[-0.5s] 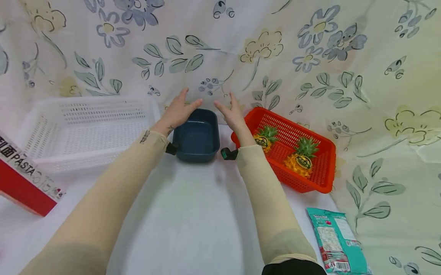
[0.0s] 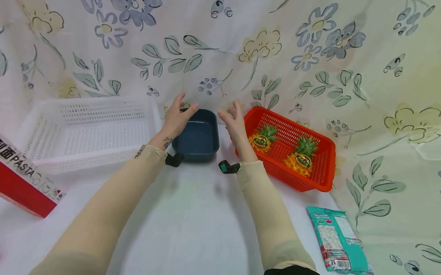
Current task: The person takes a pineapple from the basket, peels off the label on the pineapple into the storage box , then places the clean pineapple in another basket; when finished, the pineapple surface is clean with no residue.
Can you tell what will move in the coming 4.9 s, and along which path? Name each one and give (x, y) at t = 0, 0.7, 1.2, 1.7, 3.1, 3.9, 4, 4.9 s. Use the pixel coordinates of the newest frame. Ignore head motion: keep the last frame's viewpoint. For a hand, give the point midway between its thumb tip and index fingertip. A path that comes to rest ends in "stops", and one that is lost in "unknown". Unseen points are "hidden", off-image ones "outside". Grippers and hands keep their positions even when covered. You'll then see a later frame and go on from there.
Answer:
left hand: (190, 98) (178, 133) (154, 151) (131, 158) (96, 154) stops
right hand: (226, 105) (225, 129) (228, 141) (231, 141) (284, 129) (294, 149) stops

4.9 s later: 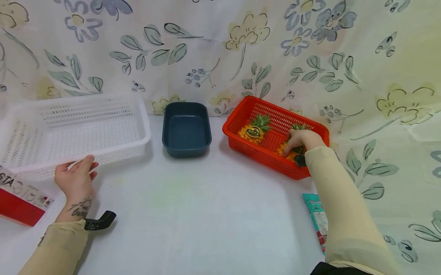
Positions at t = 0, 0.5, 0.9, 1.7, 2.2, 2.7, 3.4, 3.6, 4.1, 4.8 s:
small pineapple: (290, 150) (290, 147) (291, 144) (256, 127) (222, 146) (193, 173) (185, 196) (185, 196) (186, 196) (184, 191)
left hand: (79, 155) (81, 156) (81, 156) (81, 155) (81, 156) (80, 157) (88, 157) (116, 161) (151, 170) (153, 179)
right hand: (285, 140) (287, 135) (287, 132) (253, 119) (217, 143) (193, 176) (188, 199) (187, 198) (188, 198) (195, 174)

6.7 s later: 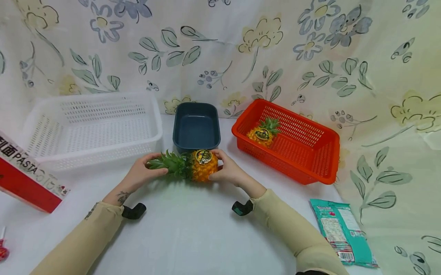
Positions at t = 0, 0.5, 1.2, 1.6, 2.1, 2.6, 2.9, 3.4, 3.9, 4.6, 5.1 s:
round black and gold label: (203, 157) (204, 157) (202, 157) (202, 156) (201, 155) (206, 132) (203, 126) (206, 145) stops
right hand: (208, 165) (207, 158) (205, 152) (205, 150) (206, 151) (209, 134) (207, 129) (209, 127) (230, 132) (252, 151) (262, 151)

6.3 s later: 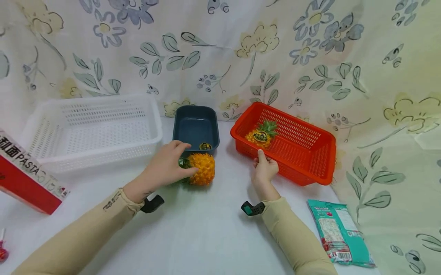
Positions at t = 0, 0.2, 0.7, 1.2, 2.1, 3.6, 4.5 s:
small pineapple: (196, 169) (199, 168) (202, 172) (200, 177) (176, 190) (174, 187) (169, 190)
left hand: (193, 158) (205, 162) (213, 172) (208, 180) (181, 197) (180, 188) (178, 189)

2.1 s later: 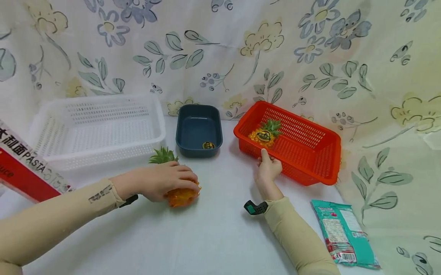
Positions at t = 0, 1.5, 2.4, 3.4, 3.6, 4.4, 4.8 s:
small pineapple: (179, 189) (177, 186) (172, 188) (180, 184) (184, 163) (149, 107) (142, 116)
left hand: (184, 196) (183, 187) (181, 188) (185, 187) (187, 166) (153, 103) (145, 112)

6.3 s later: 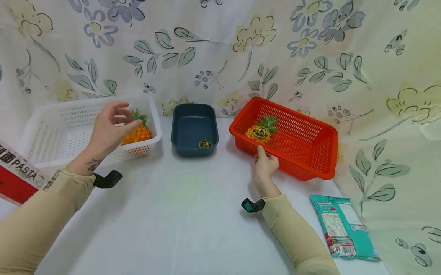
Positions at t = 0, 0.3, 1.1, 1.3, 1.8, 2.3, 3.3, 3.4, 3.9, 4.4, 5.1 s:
left hand: (133, 112) (129, 135) (109, 154) (107, 152) stops
right hand: (261, 148) (261, 148) (262, 149) (262, 149) (253, 151) (224, 136) (252, 117) (253, 120) (258, 123) (254, 128) (255, 129)

